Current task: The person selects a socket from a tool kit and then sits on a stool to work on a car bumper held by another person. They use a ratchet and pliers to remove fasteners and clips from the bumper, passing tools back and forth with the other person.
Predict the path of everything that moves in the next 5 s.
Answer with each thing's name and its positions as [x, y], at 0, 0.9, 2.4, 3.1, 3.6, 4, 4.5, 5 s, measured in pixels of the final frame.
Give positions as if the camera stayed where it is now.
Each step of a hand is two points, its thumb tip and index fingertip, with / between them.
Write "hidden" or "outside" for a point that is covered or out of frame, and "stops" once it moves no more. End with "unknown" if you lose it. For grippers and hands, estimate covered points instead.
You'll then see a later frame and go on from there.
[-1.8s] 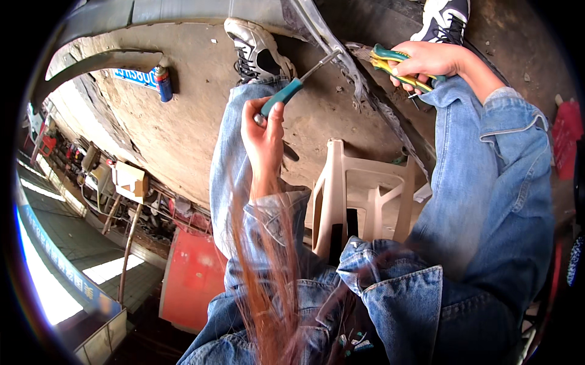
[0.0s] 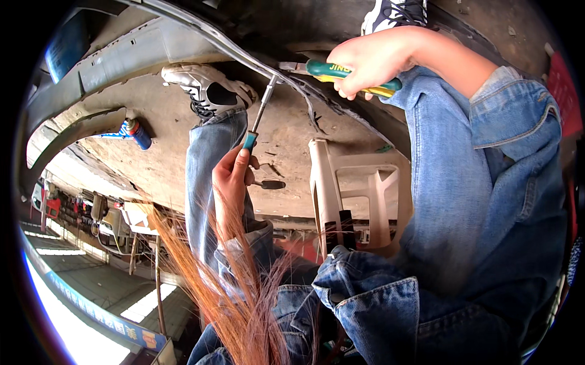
teal-handled socket driver with ratchet: [251, 139] [247, 146] [246, 134] [231, 128] [246, 135] [240, 136] stops
green and yellow pliers: [338, 74] [328, 98] [334, 89] [335, 92] [332, 95] [331, 95] [333, 95] [326, 93]
left hand: [243, 150]/[252, 145] [251, 156]/[245, 152] [253, 134]/[240, 141] [238, 128]/[223, 128] [255, 132]/[248, 153] [249, 140]/[235, 136] [249, 138]/[253, 146] [238, 164]/[230, 152]
right hand: [345, 93]/[352, 91] [330, 116]/[347, 108] [340, 108]/[345, 102] [340, 112]/[352, 108] [336, 115]/[360, 110] [339, 115]/[360, 110] [342, 114]/[360, 107] [334, 115]/[348, 107]

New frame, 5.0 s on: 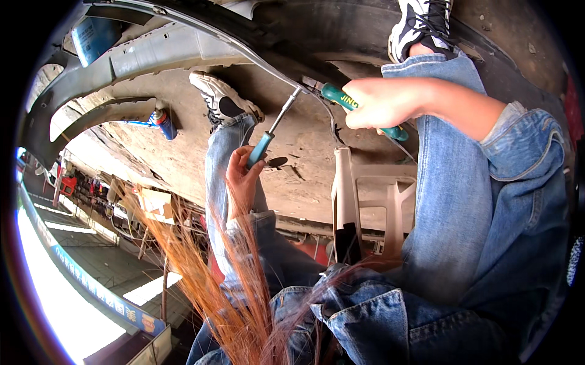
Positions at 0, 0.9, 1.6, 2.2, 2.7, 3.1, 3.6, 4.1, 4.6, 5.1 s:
green and yellow pliers: [351, 102] [359, 93] [365, 95] [368, 99] [372, 98] [374, 99] [373, 94] stops
left hand: [261, 163]/[254, 151] [252, 157]/[260, 148] [250, 157]/[259, 150] [248, 158]/[259, 150] [244, 157]/[256, 149] [243, 156]/[256, 149] [241, 159]/[252, 152] [244, 160]/[255, 153] [250, 161]/[256, 153] [257, 160]/[266, 159]
right hand: [357, 124]/[371, 117] [360, 116]/[366, 116] [367, 116]/[357, 117] [369, 124]/[363, 121] [376, 122]/[368, 121] [371, 120]/[370, 123] [368, 113]/[367, 114] [371, 115]/[377, 119] [371, 113]/[380, 117] [374, 114]/[383, 117]

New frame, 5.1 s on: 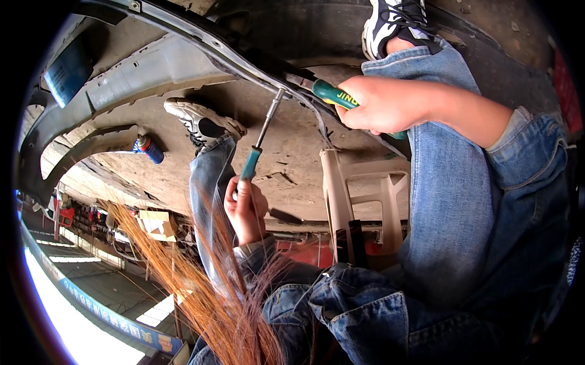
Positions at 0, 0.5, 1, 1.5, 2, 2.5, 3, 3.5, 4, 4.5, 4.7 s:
teal-handled socket driver with ratchet: [255, 152] [245, 157] [251, 154] [246, 154] [249, 158] [253, 164] [249, 158] [250, 160] [256, 160] [261, 163] [261, 156]
green and yellow pliers: [346, 99] [342, 105] [343, 105] [341, 105] [340, 106] [339, 110] [340, 105] [339, 107] [337, 107] [337, 107] [338, 99]
left hand: [241, 181]/[250, 178] [240, 182]/[231, 179] [239, 175]/[248, 180] [248, 170]/[234, 166] [253, 177]/[240, 172] [243, 180]/[253, 182] [249, 178]/[246, 180] [252, 176]/[240, 176] [255, 172]/[256, 175] [244, 169]/[266, 180] [243, 168]/[263, 171]
right hand: [350, 121]/[360, 123] [350, 123]/[357, 123] [350, 122]/[353, 120] [346, 119]/[356, 121] [348, 123]/[358, 122] [348, 125]/[354, 122] [351, 125]/[356, 121] [350, 124]/[356, 119] [348, 123]/[356, 120] [349, 124]/[355, 118] [344, 124]/[346, 116]

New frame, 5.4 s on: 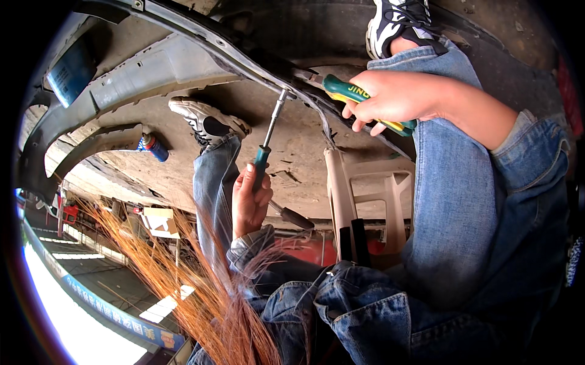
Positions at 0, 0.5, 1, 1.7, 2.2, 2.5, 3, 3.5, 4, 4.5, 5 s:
teal-handled socket driver with ratchet: [263, 152] [262, 152] [262, 155] [259, 160] [259, 156] [258, 158] [263, 167] stops
green and yellow pliers: [356, 97] [356, 94] [354, 96] [347, 103] [351, 103] [352, 100] [350, 106] [350, 106] [346, 104] [349, 106] [353, 105]
left hand: [249, 165]/[263, 165] [262, 173]/[258, 167] [263, 170]/[247, 167] [262, 172]/[260, 171] [257, 162]/[262, 171] [256, 163]/[261, 172] [263, 176]/[262, 179] [266, 174]/[258, 176] stops
right hand: [359, 115]/[359, 117] [359, 114]/[366, 118] [359, 115]/[367, 116] [360, 119]/[367, 118] [357, 126]/[360, 125] [358, 125]/[360, 124] [360, 130]/[356, 125] [360, 128]/[356, 124] [367, 126]/[367, 120] [365, 132]/[361, 125] [373, 135]/[361, 129]

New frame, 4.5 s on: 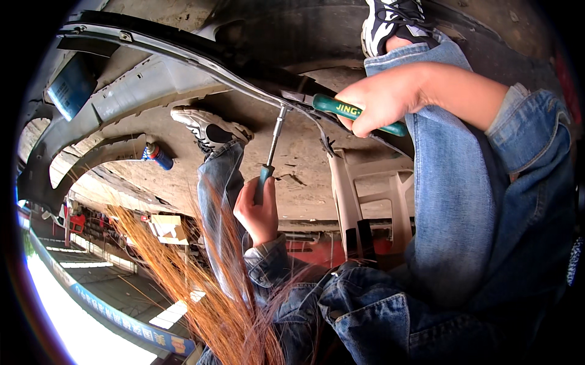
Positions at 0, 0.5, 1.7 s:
left hand: [268, 182]/[262, 182] [268, 181]/[261, 181] [263, 167]/[251, 164]

